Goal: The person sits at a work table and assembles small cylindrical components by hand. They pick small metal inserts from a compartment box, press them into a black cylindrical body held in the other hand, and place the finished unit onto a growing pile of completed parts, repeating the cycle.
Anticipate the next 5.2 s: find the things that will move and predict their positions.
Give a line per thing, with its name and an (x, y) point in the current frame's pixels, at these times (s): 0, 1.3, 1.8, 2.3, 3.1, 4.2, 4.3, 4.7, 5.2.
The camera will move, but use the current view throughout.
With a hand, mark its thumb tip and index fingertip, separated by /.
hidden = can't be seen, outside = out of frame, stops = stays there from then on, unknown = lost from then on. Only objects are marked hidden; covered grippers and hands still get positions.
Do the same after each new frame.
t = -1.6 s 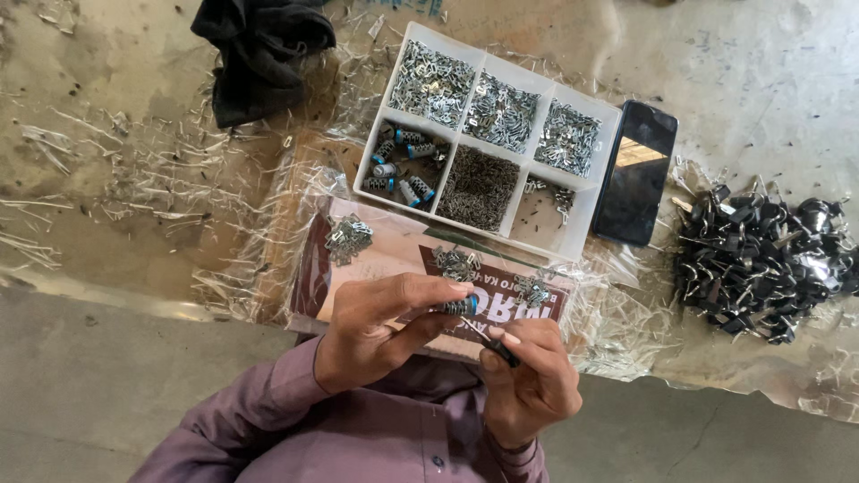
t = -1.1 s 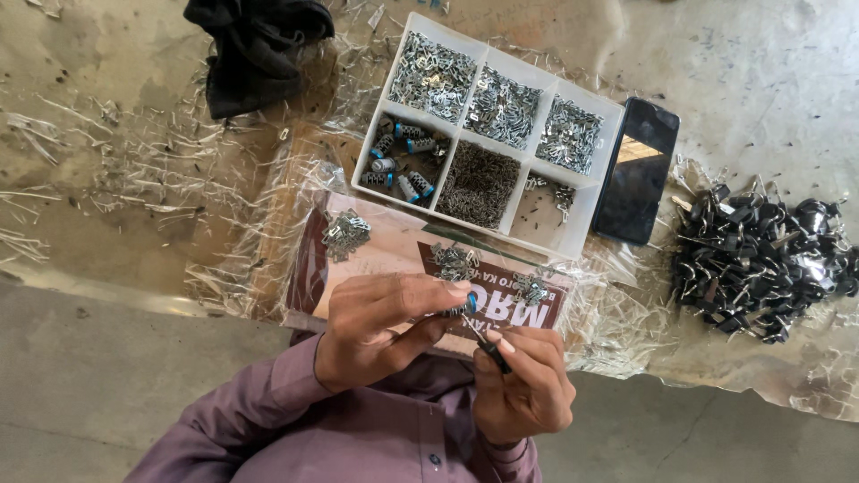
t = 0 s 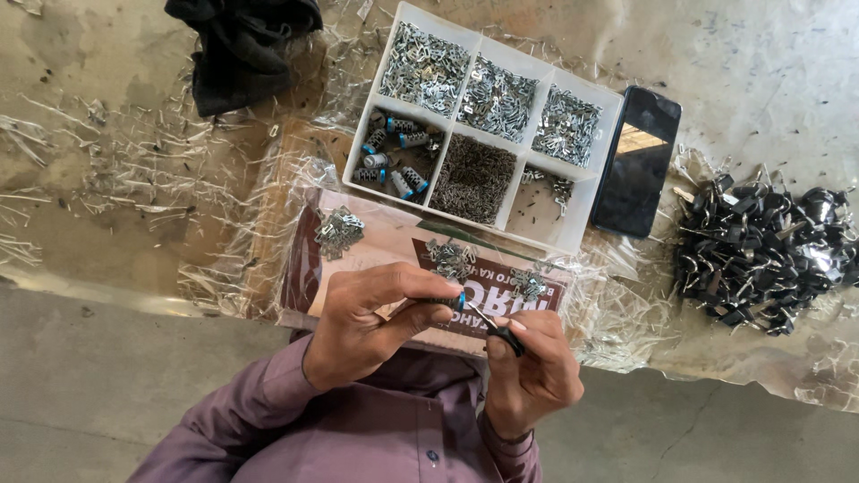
grey lock cylinder with blue cap: (452, 302) (455, 299) (465, 314) (463, 320) (455, 321) (470, 316) (464, 315) (445, 298) (390, 275)
black-headed keys on a ring: (505, 337) (491, 319) (490, 305) stops
left hand: (445, 314)/(454, 285) (439, 313)/(448, 278) (449, 321)/(458, 290) (452, 329)/(458, 291) (451, 333)/(449, 292) (446, 347)/(460, 321) (438, 344)/(452, 320) (431, 313)/(429, 298) (388, 285)/(377, 267)
right hand: (494, 334)/(513, 323) (477, 308)/(488, 291) (470, 332)/(479, 318) (477, 333)/(471, 320) (479, 319)/(476, 329) (490, 334)/(496, 341) (488, 336)/(499, 342) (471, 335)/(474, 335) (426, 314)/(437, 309)

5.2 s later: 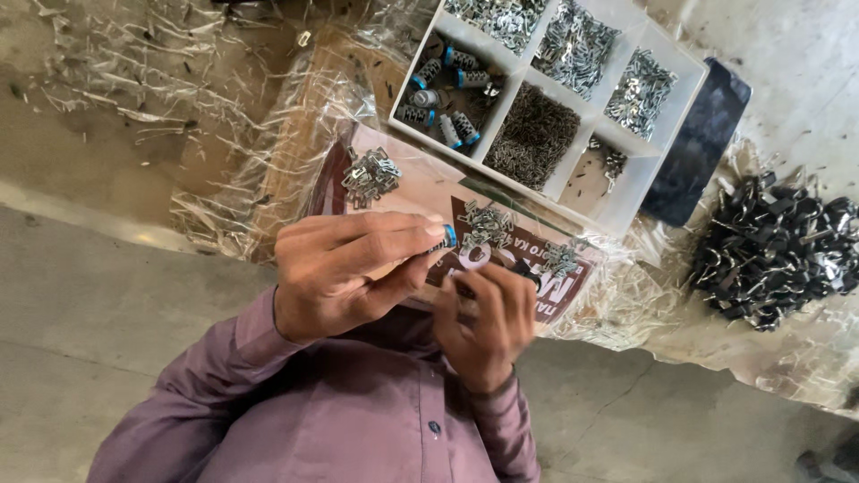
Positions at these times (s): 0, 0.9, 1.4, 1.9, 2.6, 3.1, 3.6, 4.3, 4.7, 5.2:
grey lock cylinder with blue cap: (442, 239) (482, 296) (455, 260) (469, 267) (494, 290) (509, 303) (511, 298) (492, 276) (490, 286) (502, 301)
black-headed keys on a ring: (521, 274) (521, 274) (521, 274) (521, 274) (521, 274) (521, 274) (521, 274) (521, 274) (536, 332) (534, 304)
left hand: (434, 249)/(431, 229) (459, 304)/(471, 284) (441, 273)/(443, 249) (457, 282)/(463, 254) (471, 304)/(484, 285) (481, 313)/(496, 299) (483, 322)/(501, 297) (469, 288)/(490, 271) (474, 294)/(487, 275) (490, 310)/(494, 287)
right hand: (451, 279)/(465, 276) (492, 329)/(511, 327) (487, 314)/(512, 313) (434, 297)/(521, 249) (504, 352)/(512, 321) (509, 337)/(525, 333) (502, 317)/(516, 313) (510, 296)/(551, 283) (517, 335)/(528, 313) (527, 301)/(548, 294)

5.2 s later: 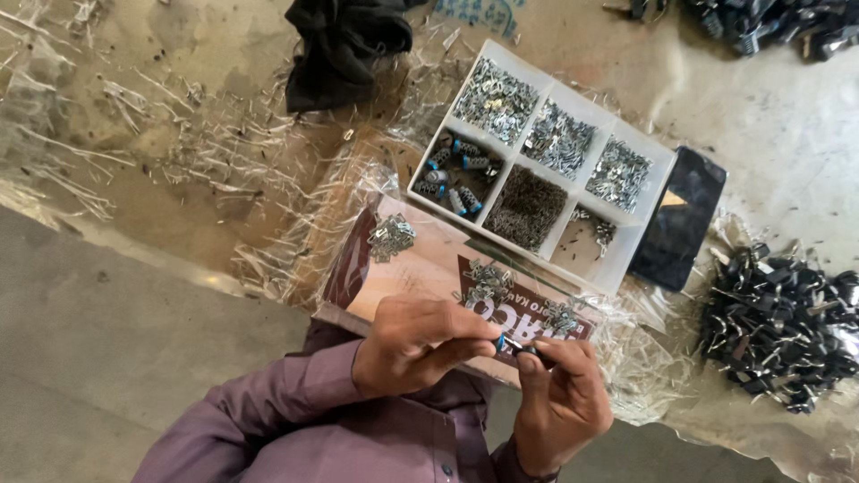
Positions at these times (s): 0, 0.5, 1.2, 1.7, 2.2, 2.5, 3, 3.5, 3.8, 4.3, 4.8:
grey lock cylinder with blue cap: (497, 343) (500, 340) (485, 322) (492, 332) (488, 324) (485, 320) (476, 316) (451, 302) (476, 302) (465, 289) (467, 293)
black-headed keys on a ring: (530, 352) (519, 341) (513, 328) (507, 347) (511, 333) (507, 327) (494, 324) (509, 317) (497, 313) (508, 319) (508, 319)
left hand: (487, 352)/(489, 330) (491, 343)/(498, 325) (478, 332)/(472, 305) (476, 340)/(489, 310) (471, 331)/(478, 306) (468, 331)/(486, 304) (462, 323)/(476, 303) (445, 312)/(453, 292) (463, 312)/(475, 290) (451, 298)/(463, 279) (458, 304)/(465, 284)
right hand: (526, 352)/(545, 345) (514, 339)/(528, 331) (498, 338)/(522, 319) (521, 337)/(520, 325) (496, 348)/(512, 323) (489, 336)/(510, 320) (484, 332)/(502, 314) (520, 332)/(534, 316) (502, 320)/(514, 306) outside outside

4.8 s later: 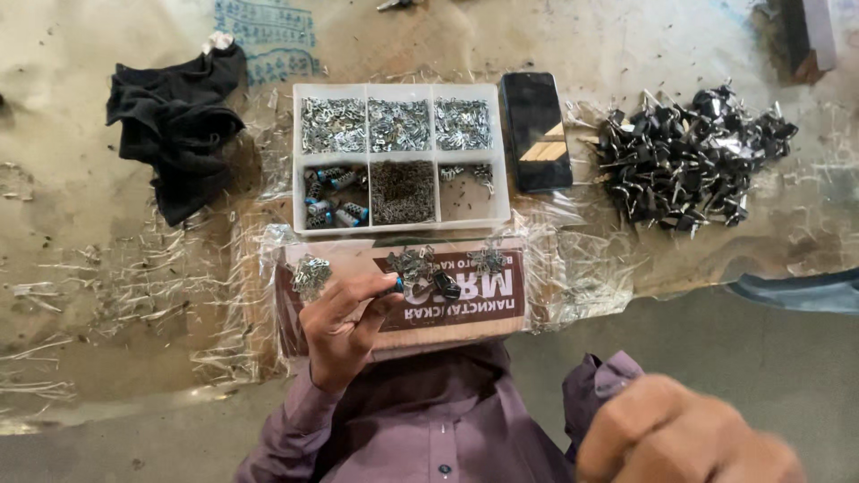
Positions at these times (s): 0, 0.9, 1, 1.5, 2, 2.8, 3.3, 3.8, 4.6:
grey lock cylinder with blue cap: (395, 284) (403, 290) (407, 295) (403, 305) (387, 338) (405, 325) (413, 316) (405, 317) (473, 300)
left hand: (395, 297)/(387, 278) (403, 304)/(397, 275) (404, 308)/(400, 279) (394, 316)/(392, 295) (375, 343)/(374, 324) (354, 329)/(357, 311) (364, 326)/(364, 293) (389, 333)/(390, 307) (349, 321)/(346, 293)
right hand: (683, 482)/outside (415, 306)/(417, 280) (417, 305)/(420, 279) (411, 323)/(414, 292) (401, 347)/(401, 326) (418, 333)/(419, 312) (425, 325)/(427, 304) (417, 332)/(418, 307) (479, 307)/(486, 286)

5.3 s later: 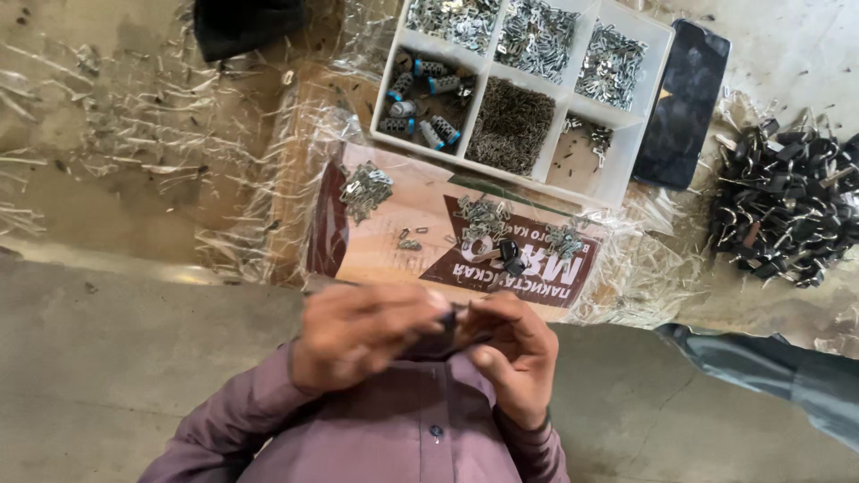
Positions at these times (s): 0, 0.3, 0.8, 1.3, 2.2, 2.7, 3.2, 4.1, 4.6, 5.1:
grey lock cylinder with blue cap: (444, 319) (303, 287) (348, 273) (381, 259) (415, 276) (459, 276) (462, 278) (377, 283) (325, 286) (371, 286)
left hand: (422, 324)/(430, 304) (319, 287)/(296, 270) (356, 279)/(340, 257) (385, 270)/(375, 244) (412, 284)/(411, 261) (448, 295)/(447, 271) (438, 303)/(450, 278) (429, 358)/(454, 322) (338, 308)/(318, 267) (379, 308)/(368, 264)
right hand: (459, 341)/(471, 305) (401, 304)/(418, 267) (401, 299)/(427, 245) (397, 302)/(412, 255) (432, 322)/(434, 303) (477, 301)/(496, 297) (470, 300)/(487, 297) (456, 344)/(469, 327) (397, 305)/(409, 271) (404, 301)/(418, 252)

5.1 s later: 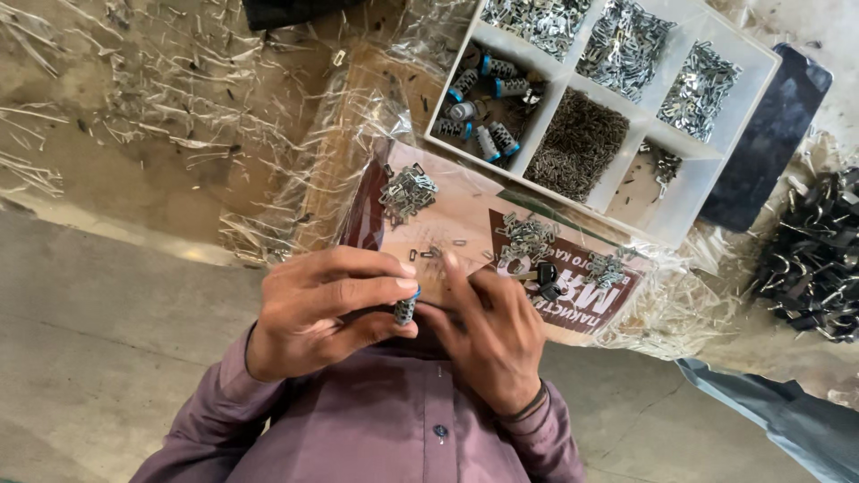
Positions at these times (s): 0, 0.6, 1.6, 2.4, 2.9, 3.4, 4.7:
grey lock cylinder with blue cap: (405, 306) (439, 316) (457, 328) (357, 274) (374, 288) (449, 336) (457, 335)
left hand: (410, 328)/(406, 284) (436, 339)/(442, 299) (452, 351)/(454, 305) (374, 297)/(342, 245) (386, 313)/(358, 259) (447, 359)/(448, 309) (450, 353)/(459, 313)
right hand: (427, 309)/(452, 264) (471, 316)/(487, 317) (482, 347)/(493, 339) (458, 267)/(467, 252) (405, 304)/(416, 270) (465, 354)/(469, 344) (479, 329)/(519, 338)

